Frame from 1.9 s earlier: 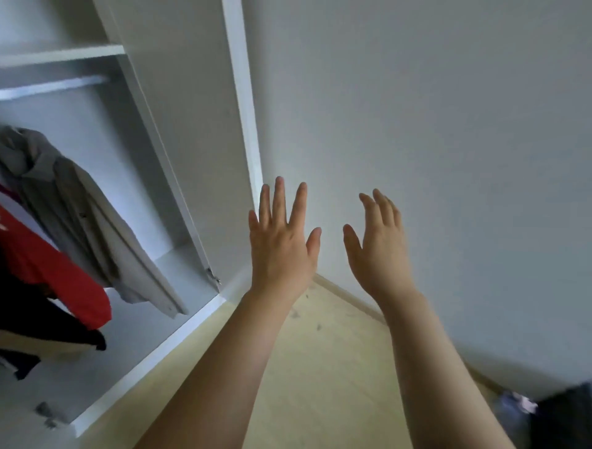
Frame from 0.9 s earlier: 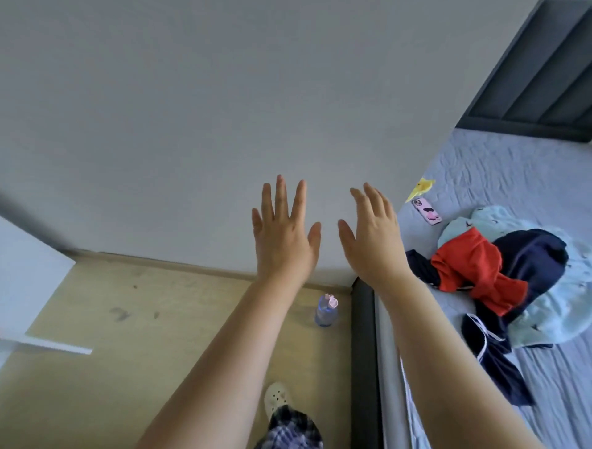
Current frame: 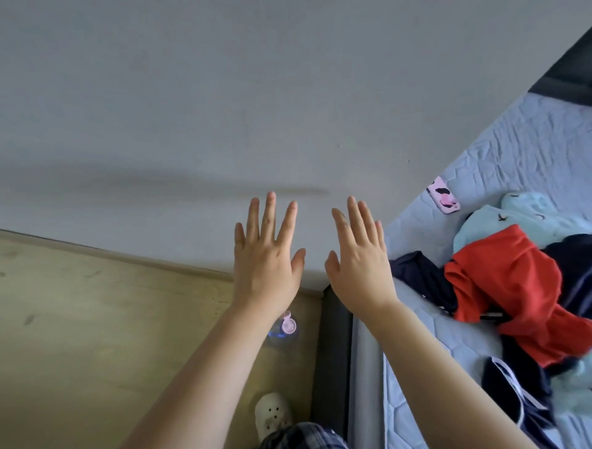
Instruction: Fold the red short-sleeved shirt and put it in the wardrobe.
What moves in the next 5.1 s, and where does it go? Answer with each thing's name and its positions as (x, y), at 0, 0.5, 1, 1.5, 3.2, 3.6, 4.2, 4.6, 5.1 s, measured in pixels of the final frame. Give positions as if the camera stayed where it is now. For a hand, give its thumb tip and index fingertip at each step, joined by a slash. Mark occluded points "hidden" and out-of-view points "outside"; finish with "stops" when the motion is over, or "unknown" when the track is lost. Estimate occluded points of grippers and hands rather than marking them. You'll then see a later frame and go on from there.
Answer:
red short-sleeved polo shirt: (514, 289) (514, 289) (514, 289) (514, 289) (412, 348) (404, 352) (431, 345) (424, 338) (427, 359)
left hand: (300, 248)/(290, 201) (329, 288)/(322, 255) (423, 340)/(421, 308) (403, 351)/(396, 321) (381, 329)/(367, 326) (391, 357)/(375, 342) (384, 362)/(374, 337) (391, 390)/(382, 343) (392, 342)/(389, 360)
right hand: (336, 252)/(338, 210) (357, 287)/(355, 251) (449, 344)/(453, 310) (453, 319)/(449, 305) (473, 332)/(472, 339) (424, 376)/(422, 364) (443, 368)/(453, 339) (424, 375)/(426, 367) (451, 351)/(454, 363)

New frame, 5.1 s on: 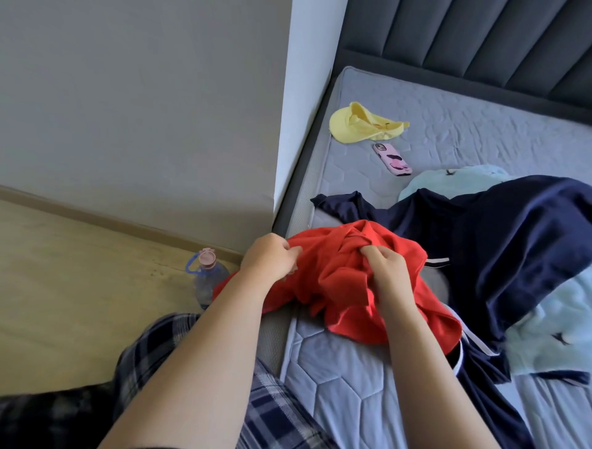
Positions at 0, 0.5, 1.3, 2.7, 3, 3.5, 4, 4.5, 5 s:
red short-sleeved polo shirt: (344, 276) (354, 289) (347, 272) (314, 255) (312, 267) (318, 270) (320, 293) (324, 292) (313, 289)
left hand: (299, 245)/(293, 263) (322, 278)/(326, 222) (321, 240)/(327, 238) (277, 216)/(270, 172) (293, 245)/(308, 214) (286, 238)/(282, 232) (314, 261)/(315, 243) (310, 261)/(314, 256) (281, 237)/(284, 235)
right hand: (359, 248)/(361, 258) (351, 274)/(342, 267) (324, 277)/(353, 239) (341, 209)/(319, 213) (343, 218)/(321, 218) (359, 245)/(362, 245) (360, 255)/(362, 258) (335, 254)/(342, 261) (335, 269)/(358, 270)

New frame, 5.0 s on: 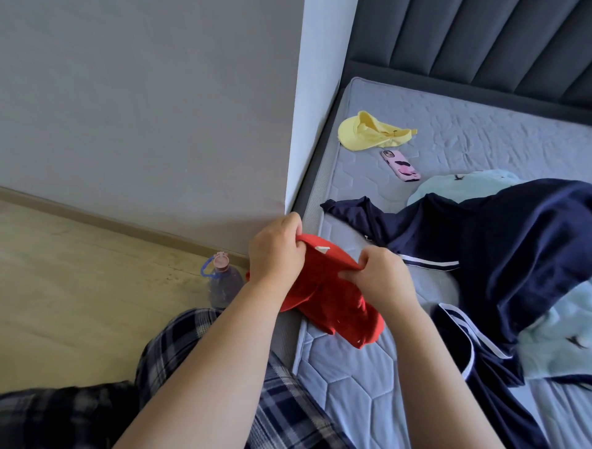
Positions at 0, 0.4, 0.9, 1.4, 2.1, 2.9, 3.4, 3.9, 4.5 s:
red short-sleeved polo shirt: (324, 289) (315, 261) (297, 177) (331, 160) (324, 131) (480, 216) (380, 292) (363, 315) (353, 314)
left hand: (292, 239)/(295, 237) (264, 203)/(275, 192) outside outside outside outside (323, 174)/(327, 164) (322, 276)/(295, 250) (231, 238)/(225, 231)
right hand: (344, 270)/(367, 271) (368, 214)/(369, 210) outside outside outside outside (438, 151)/(433, 136) (336, 274)/(352, 249) (331, 276)/(347, 252)

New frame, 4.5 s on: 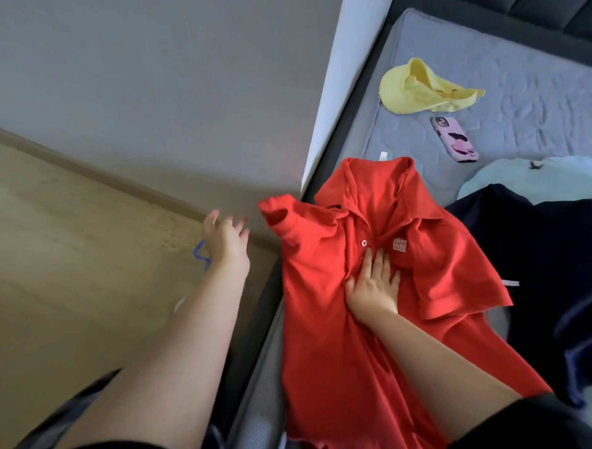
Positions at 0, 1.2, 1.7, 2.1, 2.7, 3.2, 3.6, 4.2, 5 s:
red short-sleeved polo shirt: (370, 326) (386, 334) (398, 355) (405, 360) (413, 366) (400, 359) (383, 379) (391, 355) (392, 364)
left hand: (230, 221)/(223, 210) (316, 380)/(315, 354) (338, 413)/(339, 411) outside/(368, 434) (349, 407)/(337, 435) (258, 371)/(275, 365) outside outside/(408, 437) (345, 435)/(369, 431)
right hand: (349, 277)/(372, 249) (344, 369)/(348, 326) outside/(377, 422) (420, 383)/(422, 409) outside/(405, 417) (488, 438)/(482, 398) outside (509, 435)/(517, 447) (455, 432)/(457, 429)

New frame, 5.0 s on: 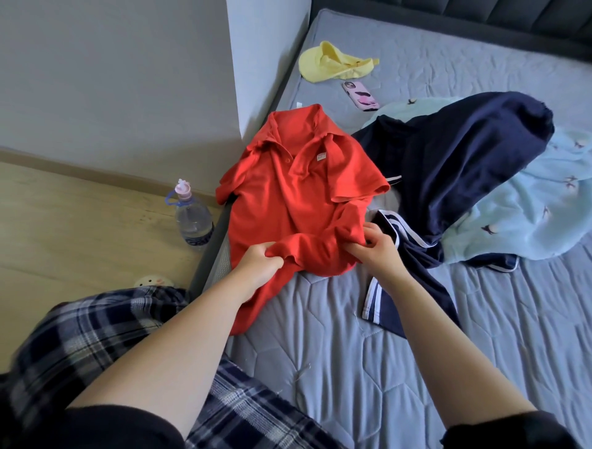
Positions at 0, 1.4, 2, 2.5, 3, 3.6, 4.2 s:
red short-sleeved polo shirt: (298, 208) (309, 224) (315, 224) (310, 228) (311, 237) (320, 231) (300, 222)
left hand: (277, 263)/(291, 256) (303, 323)/(315, 295) (303, 286)/(299, 286) (284, 326)/(293, 332) (280, 253)/(287, 235) (271, 208)/(271, 192) (235, 176)/(232, 192)
right hand: (344, 245)/(341, 236) (393, 259)/(398, 260) (333, 307)/(338, 288) (364, 310)/(358, 309) (332, 227)/(329, 233) (405, 131)/(421, 126) (296, 200)/(312, 182)

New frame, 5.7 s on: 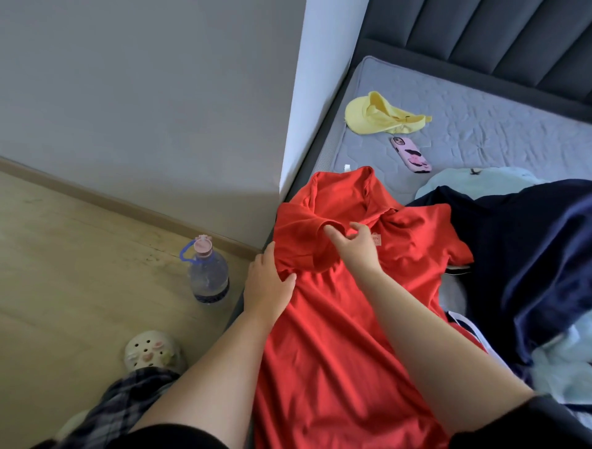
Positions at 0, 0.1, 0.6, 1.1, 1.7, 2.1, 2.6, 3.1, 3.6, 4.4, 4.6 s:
red short-sleeved polo shirt: (350, 310) (346, 309) (345, 310) (340, 300) (349, 298) (347, 304) (346, 301) (347, 309) (346, 316) (372, 342) (380, 365)
left hand: (291, 270)/(271, 241) (274, 268)/(263, 247) (234, 266)/(251, 287) (264, 285)/(268, 275) (267, 289)/(271, 280) (265, 261)/(275, 258) (269, 258)/(282, 272) (261, 275)/(255, 288) (247, 263)/(249, 264) (298, 370)/(285, 361) outside
right hand: (326, 227)/(348, 224) (306, 232)/(326, 226) (338, 274)/(326, 267) (307, 213)/(295, 205) (341, 180)/(336, 194) (306, 229)/(309, 239) (296, 235)/(306, 233) (307, 220)/(321, 220) (320, 249)/(321, 250) (322, 383)/(320, 344) (341, 448)/outside

